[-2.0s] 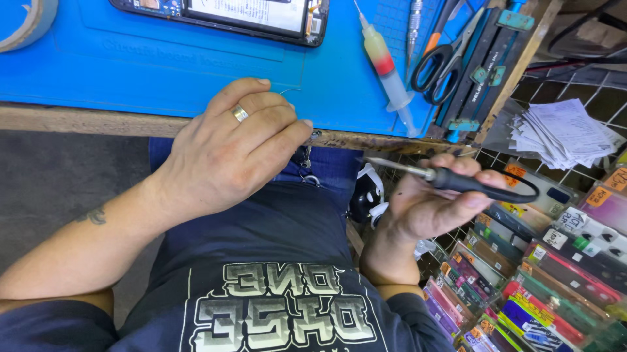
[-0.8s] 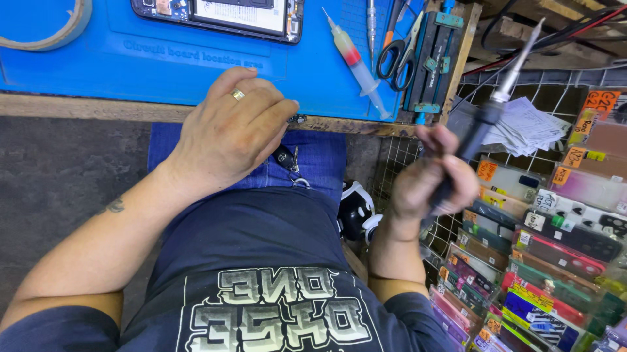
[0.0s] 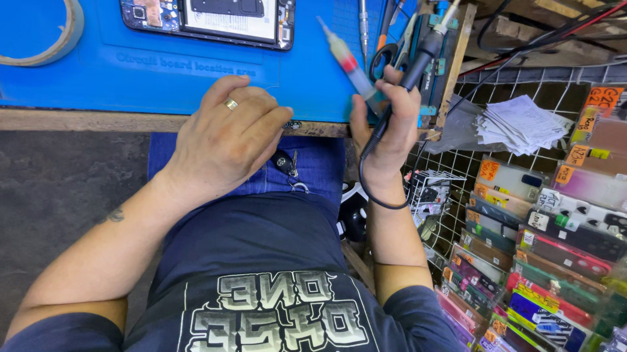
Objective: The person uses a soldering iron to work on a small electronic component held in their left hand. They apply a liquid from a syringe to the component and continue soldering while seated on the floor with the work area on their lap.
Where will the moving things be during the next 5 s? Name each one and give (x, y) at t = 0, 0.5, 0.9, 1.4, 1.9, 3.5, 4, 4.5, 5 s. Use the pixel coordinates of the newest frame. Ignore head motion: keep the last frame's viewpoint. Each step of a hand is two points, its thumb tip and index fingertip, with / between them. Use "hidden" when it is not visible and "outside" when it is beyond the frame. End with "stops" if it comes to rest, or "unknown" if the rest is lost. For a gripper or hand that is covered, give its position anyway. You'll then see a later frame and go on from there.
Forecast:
black-handled soldering iron: (429, 47) (498, 40) outside outside outside outside outside outside outside
flux syringe with red stopper: (353, 69) (411, 99) (450, 61) (457, 31) (459, 11) (434, 16) (427, 23) (423, 30) (420, 27)
small dark circuit board: (291, 124) (354, 44) outside outside outside outside outside outside outside
left hand: (287, 127)/(299, 106) (338, 58)/(345, 44) outside outside outside outside outside outside outside
right hand: (364, 98)/(397, 86) (446, 92)/(475, 86) (516, 25)/(532, 6) outside outside outside outside outside outside

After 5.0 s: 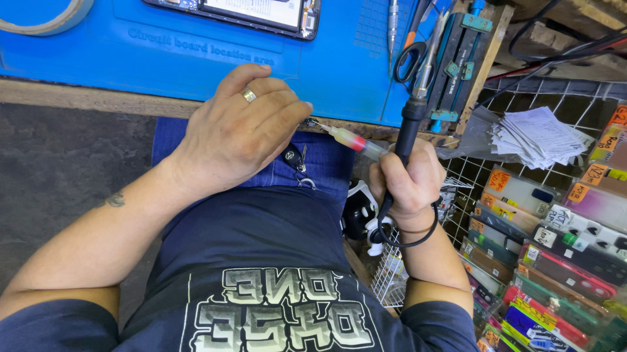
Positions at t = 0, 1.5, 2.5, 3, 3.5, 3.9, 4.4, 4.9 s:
black-handled soldering iron: (413, 111) (487, 159) (413, 167) (405, 176) (400, 175) (399, 171) (405, 167) (403, 165)
flux syringe with red stopper: (363, 146) (417, 97) stops
small dark circuit board: (310, 121) (331, 156) (351, 134) (363, 125) (371, 122) (372, 119) (377, 115) (378, 115)
left hand: (296, 125)/(307, 107) (311, 160)/(324, 150) (351, 132)/(358, 121) (360, 126)/(367, 115) (366, 124)/(370, 113) (366, 121)/(372, 108) (373, 117)/(376, 106) (375, 117)/(376, 106)
right hand: (380, 153)/(383, 152) (428, 183)/(454, 178) (412, 186)/(431, 172) (400, 188)/(419, 175) (400, 187)/(413, 174) (403, 181)/(413, 169) (411, 178)/(420, 164) (409, 175)/(419, 164)

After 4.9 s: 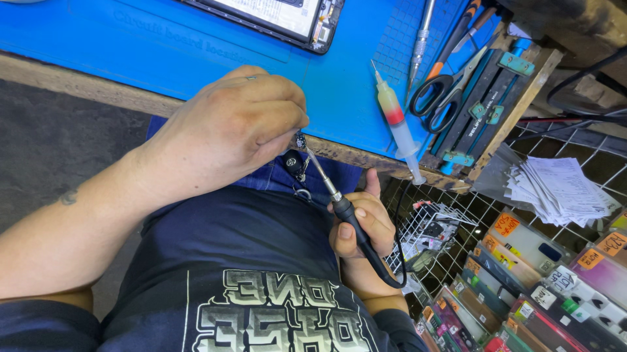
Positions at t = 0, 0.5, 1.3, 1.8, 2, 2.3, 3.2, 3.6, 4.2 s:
black-handled soldering iron: (344, 209) (340, 209) (335, 208) (328, 208) (323, 208) (320, 207) (317, 207) (312, 210) (313, 216)
small dark circuit board: (300, 140) (297, 140) (290, 137) (279, 137) (274, 136) (272, 135) (268, 135) (266, 139) (264, 148)
left hand: (296, 142)/(298, 127) (295, 141)/(296, 126) (287, 137)/(288, 122) (276, 138)/(276, 123) (270, 137)/(270, 122) (269, 136)/(269, 120) (265, 137)/(265, 122) (262, 140)/(262, 126) (261, 147)/(261, 135)
right hand: (348, 224)/(364, 213) (345, 223)/(360, 213) (339, 221)/(355, 212) (333, 222)/(346, 212) (327, 222)/(342, 211) (325, 220)/(339, 210) (322, 220)/(335, 210) (314, 221)/(330, 213) (315, 227)/(329, 219)

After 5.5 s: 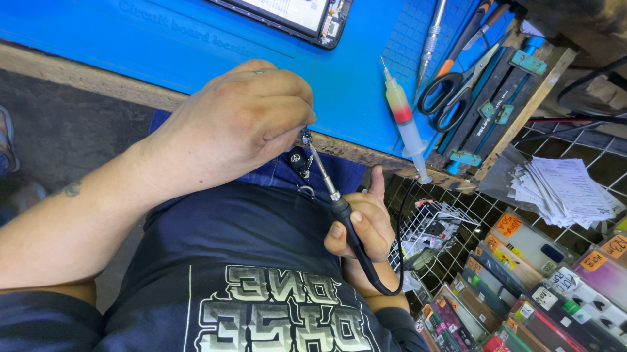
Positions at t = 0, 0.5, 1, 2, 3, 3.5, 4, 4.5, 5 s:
black-handled soldering iron: (341, 209) (333, 215) (328, 217) (326, 219) (324, 223) (327, 224) stops
small dark circuit board: (306, 136) (299, 143) (295, 147) (292, 153) (289, 159) (288, 160) (288, 161) (289, 161) (290, 167)
left hand: (302, 135)/(304, 123) (296, 143)/(298, 132) (292, 147)/(293, 136) (289, 153)/(290, 141) (286, 158)/(287, 148) (284, 160)/(287, 148) (284, 161)/(287, 149) (285, 162)/(288, 150) (288, 167)/(289, 155)
right hand: (340, 220)/(355, 214) (332, 223)/(347, 221) (325, 224)/(340, 224) (324, 227)/(337, 226) (324, 231)/(335, 230) (324, 231)/(337, 228) (324, 232)/(335, 230) stops

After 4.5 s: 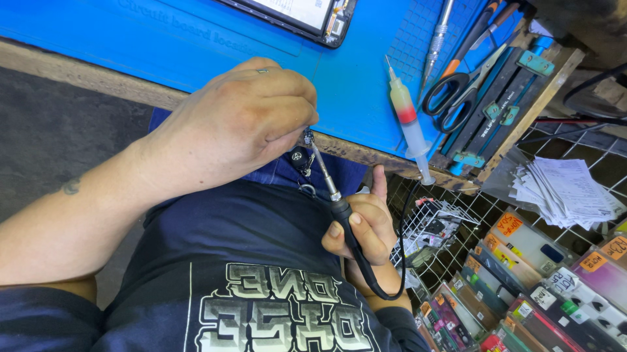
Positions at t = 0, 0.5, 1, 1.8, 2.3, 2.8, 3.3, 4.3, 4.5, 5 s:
black-handled soldering iron: (341, 209) (342, 214) (338, 218) (336, 221) (336, 222) (335, 221) (333, 222) (395, 204) (384, 206) (368, 207)
small dark circuit board: (308, 136) (308, 143) (305, 151) (303, 155) (303, 156) (303, 157) (301, 158) (291, 159) (287, 160) (283, 147)
left hand: (303, 137)/(308, 123) (305, 143)/(308, 130) (302, 151)/(306, 138) (300, 155)/(304, 143) (300, 157)/(304, 144) (298, 156)/(302, 144) (297, 158)/(301, 144) (276, 168)/(296, 146) (269, 170)/(282, 153) (260, 163)/(268, 147)
right hand: (339, 219)/(355, 216) (340, 222)/(354, 219) (337, 226)/(350, 224) (334, 229)/(348, 227) (335, 230)/(347, 228) (334, 229)/(348, 227) (332, 231)/(345, 228) (392, 227)/(412, 209) (378, 224)/(404, 208) (366, 222)/(384, 207)

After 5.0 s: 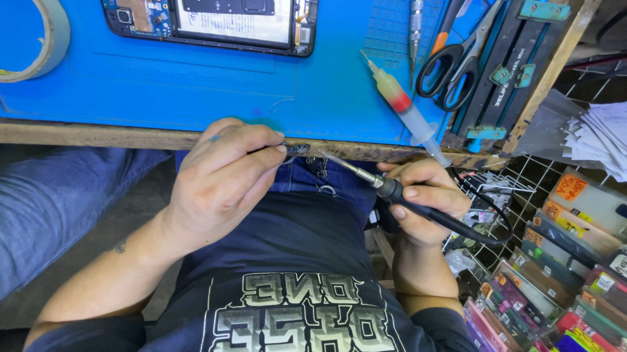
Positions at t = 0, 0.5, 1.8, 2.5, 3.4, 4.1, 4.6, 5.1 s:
black-handled soldering iron: (394, 192) (383, 185) (383, 180) (380, 180) (378, 187) stops
left hand: (277, 168)/(279, 152) (272, 162)/(276, 146) (275, 157)/(282, 142) (277, 159)/(281, 146) (271, 171)/(278, 156) (270, 177)/(277, 160) stops
right hand: (395, 207)/(409, 190) (386, 203)/(394, 183) (387, 198)/(397, 175) (385, 198)/(394, 175) (382, 205)/(392, 183) (382, 206)/(392, 184) (387, 204)/(397, 180) (383, 207)/(394, 185)

